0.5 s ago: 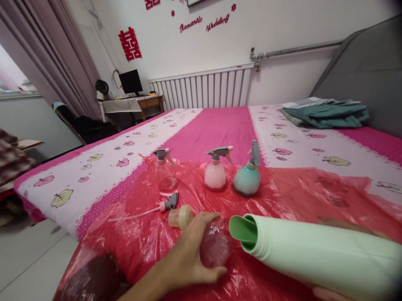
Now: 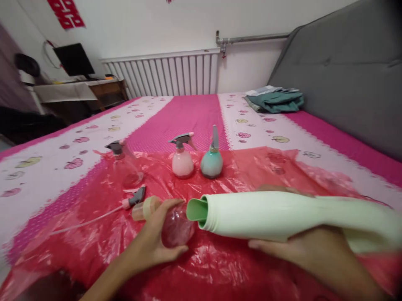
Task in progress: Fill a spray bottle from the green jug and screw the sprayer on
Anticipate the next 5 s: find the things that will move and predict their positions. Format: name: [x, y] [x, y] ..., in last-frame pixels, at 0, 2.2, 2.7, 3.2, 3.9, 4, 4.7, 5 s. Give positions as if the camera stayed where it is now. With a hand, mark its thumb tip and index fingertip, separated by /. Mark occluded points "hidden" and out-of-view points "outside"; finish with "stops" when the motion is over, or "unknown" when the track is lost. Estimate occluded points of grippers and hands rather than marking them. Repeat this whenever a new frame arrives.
pale green detergent jug: [295, 217] [270, 211] [269, 209] [284, 214] [293, 214] stops
right hand: [248, 233]/[257, 190] [240, 235]/[253, 184] [240, 236]/[254, 181] [242, 233]/[250, 188] [246, 232]/[253, 190] stops

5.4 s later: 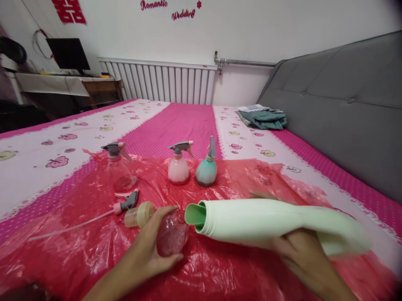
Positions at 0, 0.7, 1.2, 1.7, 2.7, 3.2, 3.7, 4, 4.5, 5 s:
right hand: [256, 231]/[247, 200] [276, 228]/[250, 202] [273, 224]/[258, 212] [271, 221]/[251, 200] [251, 233]/[247, 200] [248, 235]/[247, 194] [240, 231]/[251, 189] [241, 232]/[248, 193] stops

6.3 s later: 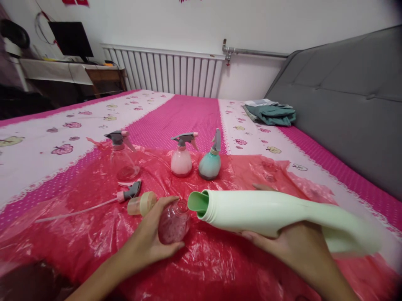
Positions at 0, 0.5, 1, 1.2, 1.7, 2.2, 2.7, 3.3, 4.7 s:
pale green detergent jug: [283, 212] [283, 212] [281, 210] [281, 210] [279, 212] [291, 213] [287, 216] [287, 213] [286, 214]
right hand: [244, 222]/[251, 188] [244, 221]/[250, 191] [242, 221]/[249, 191] [241, 218]/[248, 190] [235, 218]/[247, 190] [254, 221]/[265, 185] [247, 229]/[258, 189] [246, 223]/[258, 187] [245, 223]/[252, 192]

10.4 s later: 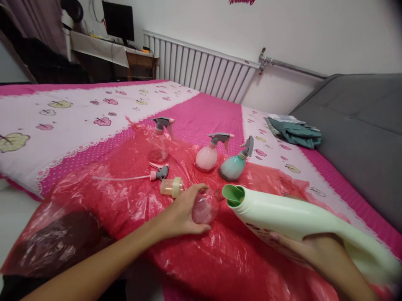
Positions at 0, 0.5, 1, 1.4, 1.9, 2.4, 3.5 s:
pale green detergent jug: [308, 222] [308, 223] [309, 224] [309, 224] [312, 223] [317, 232] [347, 244]

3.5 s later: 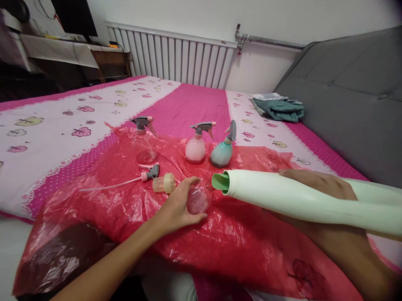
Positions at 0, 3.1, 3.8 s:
pale green detergent jug: [317, 203] [309, 199] [304, 199]
right hand: [284, 192]/[279, 178] [282, 194]/[279, 174] [263, 208]/[272, 178]

